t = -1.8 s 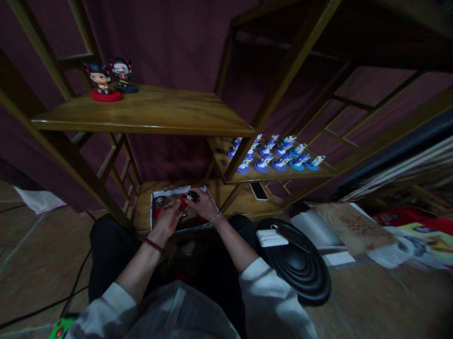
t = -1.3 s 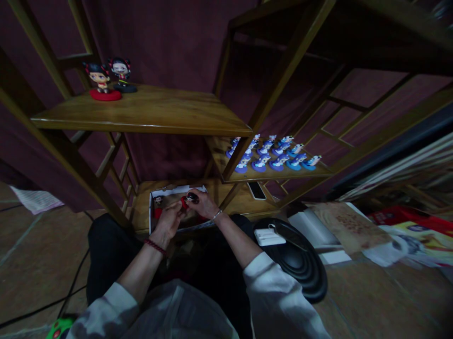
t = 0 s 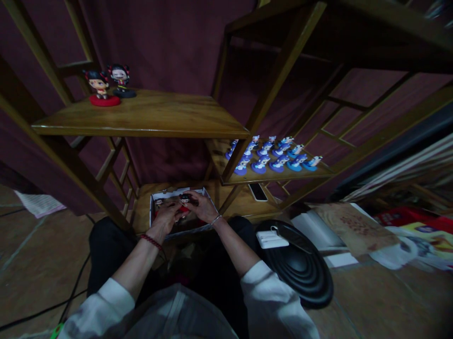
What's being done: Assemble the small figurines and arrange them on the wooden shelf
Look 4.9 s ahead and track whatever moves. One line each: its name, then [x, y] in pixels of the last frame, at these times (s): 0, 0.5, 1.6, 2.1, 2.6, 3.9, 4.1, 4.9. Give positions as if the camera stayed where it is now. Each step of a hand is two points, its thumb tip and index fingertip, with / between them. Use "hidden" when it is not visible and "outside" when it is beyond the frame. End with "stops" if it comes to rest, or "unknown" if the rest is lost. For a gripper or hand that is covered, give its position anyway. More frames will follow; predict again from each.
white-faced figurine on red base: [185, 202] [185, 196] [177, 197] [182, 198] [179, 193] [179, 141] [177, 104] [154, 68]
left hand: [182, 203]/[182, 202] [185, 203]/[185, 198] [185, 213]/[184, 201] [189, 216]/[186, 205] [184, 207]/[184, 193] [177, 170]/[174, 144] [172, 143]/[168, 118] [162, 111]/[159, 95]
right hand: [185, 205]/[183, 194] [187, 199]/[185, 191] [178, 202]/[180, 191] [181, 204]/[182, 194] [178, 201]/[178, 187] [180, 178]/[177, 143] [176, 147]/[174, 113] [159, 100]/[157, 77]

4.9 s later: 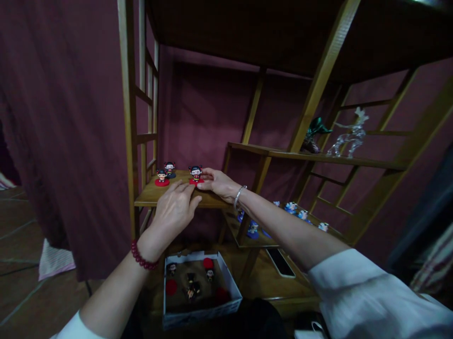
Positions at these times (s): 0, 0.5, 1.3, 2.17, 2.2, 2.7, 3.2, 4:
white-faced figurine on red base: [196, 175] [186, 170] stops
left hand: [200, 197]/[197, 186] [210, 195]/[202, 189] [211, 191]/[200, 185] [210, 191]/[199, 186] [210, 191]/[199, 186] [209, 191]/[199, 186] [206, 191]/[197, 187] [211, 215]/[213, 211]
right hand: [196, 188]/[195, 176] [189, 181]/[189, 168] [189, 180]/[188, 166] [190, 181]/[189, 170] [190, 181]/[189, 171] [190, 182]/[188, 172] [195, 179]/[195, 170] [213, 202]/[203, 193]

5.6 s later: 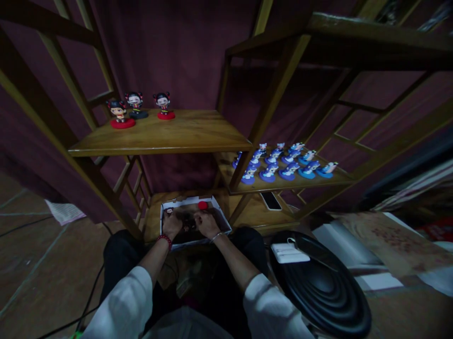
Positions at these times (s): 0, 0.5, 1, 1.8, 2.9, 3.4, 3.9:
black-haired figurine with dark headband: [169, 212] [170, 211] [182, 206] [200, 208] [209, 218] stops
left hand: [179, 221]/[182, 215] [178, 218]/[179, 216] [186, 212]/[188, 210] [189, 220]/[193, 213] unknown
right hand: [197, 220]/[192, 217] [197, 219]/[192, 217] [198, 215]/[196, 210] [198, 208]/[197, 206] [205, 224]/[201, 220] stops

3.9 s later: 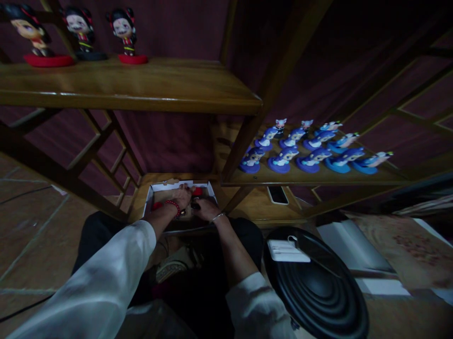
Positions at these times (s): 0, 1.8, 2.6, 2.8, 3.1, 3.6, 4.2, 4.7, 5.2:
black-haired figurine with dark headband: [196, 206] [189, 195] [189, 193] [190, 192] [190, 191] [190, 193] stops
left hand: [192, 196]/[196, 192] [177, 203]/[175, 199] [176, 201]/[176, 191] [176, 201]/[176, 191] [175, 200]/[175, 193] [175, 200]/[174, 198] stops
right hand: [192, 212]/[192, 208] [185, 198]/[186, 191] [185, 197]/[187, 190] [185, 196]/[187, 190] [186, 195]/[188, 189] [185, 196]/[187, 190] [184, 196]/[186, 190] [184, 197]/[185, 191] [184, 199]/[184, 193]

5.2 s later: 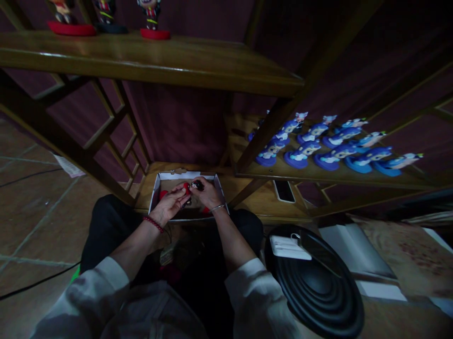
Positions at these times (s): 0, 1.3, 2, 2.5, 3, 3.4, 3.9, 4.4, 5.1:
black-haired figurine with dark headband: [196, 186] [195, 187] [199, 189] [193, 179] [183, 171] [179, 158] [163, 145] [138, 118] hidden
round red figurine base: [186, 188] [187, 189] [187, 192] [180, 183] [168, 177] [162, 167] [153, 161] [131, 146] hidden
left hand: [185, 190]/[184, 186] [185, 190]/[185, 187] [185, 194]/[184, 190] [180, 185]/[181, 182] [167, 177]/[168, 178] [156, 166]/[163, 156] [144, 158]/[152, 147] [115, 145]/[138, 127] unknown
right hand: [192, 188]/[192, 183] [192, 190]/[190, 184] [193, 192]/[193, 186] [186, 183]/[186, 176] [176, 175]/[174, 166] [172, 169]/[173, 144] [160, 168]/[166, 130] [112, 167]/[146, 140] unknown

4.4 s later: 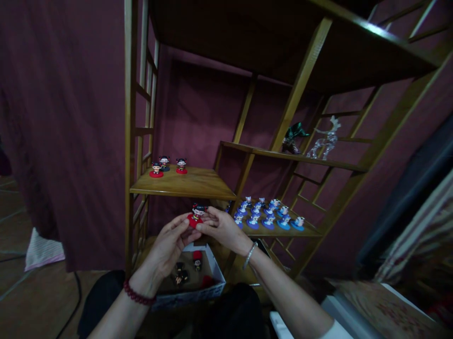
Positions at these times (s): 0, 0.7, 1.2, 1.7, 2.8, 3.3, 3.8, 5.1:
black-haired figurine with dark headband: [197, 213] [210, 198] [210, 192] [210, 187] [202, 170] [200, 166] [199, 166] hidden
round red figurine base: [195, 221] [206, 207] [206, 203] [208, 197] [201, 177] [200, 173] [199, 172] hidden
left hand: [191, 221]/[194, 215] [204, 208]/[206, 200] [205, 202]/[206, 196] [206, 197]/[206, 192] [215, 197]/[203, 183] [222, 195]/[203, 178] stops
right hand: [196, 227]/[196, 219] [206, 214]/[205, 202] [207, 210]/[205, 196] [208, 203]/[207, 190] [200, 181]/[201, 172] [198, 177]/[199, 170] [197, 177]/[197, 170] unknown

